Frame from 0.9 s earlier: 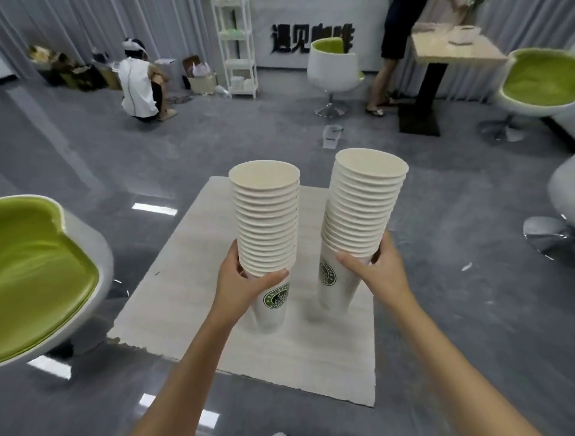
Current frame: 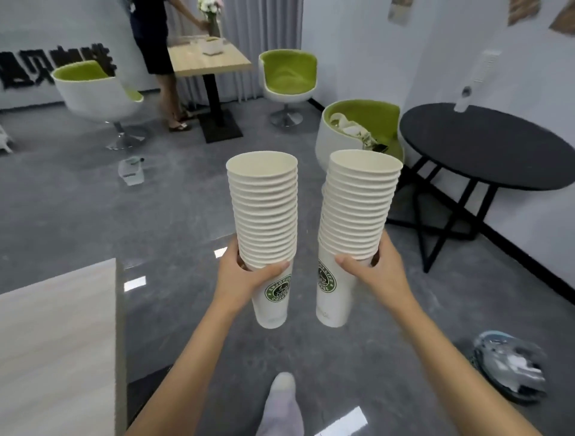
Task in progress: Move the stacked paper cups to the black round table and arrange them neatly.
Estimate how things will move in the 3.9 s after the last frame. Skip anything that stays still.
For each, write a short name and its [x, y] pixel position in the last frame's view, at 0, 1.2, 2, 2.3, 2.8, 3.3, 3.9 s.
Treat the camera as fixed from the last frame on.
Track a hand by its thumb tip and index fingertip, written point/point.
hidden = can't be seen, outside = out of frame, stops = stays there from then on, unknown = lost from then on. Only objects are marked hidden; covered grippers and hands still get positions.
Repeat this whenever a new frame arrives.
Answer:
stack of white paper cups: [266, 237] [436, 108] [469, 77] [480, 69] [493, 77] [499, 84] [500, 84]
stack of white paper cups: [350, 236] [487, 111] [503, 82] [509, 75] [520, 80] [527, 86] [525, 87]
left hand: [285, 269]/[264, 235] [442, 119]/[434, 108] [471, 84]/[466, 78] [479, 76]/[477, 72] [490, 87]/[490, 78] [496, 95]/[495, 86] [498, 93]/[495, 88]
right hand: [336, 257]/[354, 218] [475, 115]/[493, 106] [493, 82]/[509, 81] [498, 74]/[515, 76] [505, 84]/[526, 79] [511, 91]/[533, 86] [508, 90]/[531, 90]

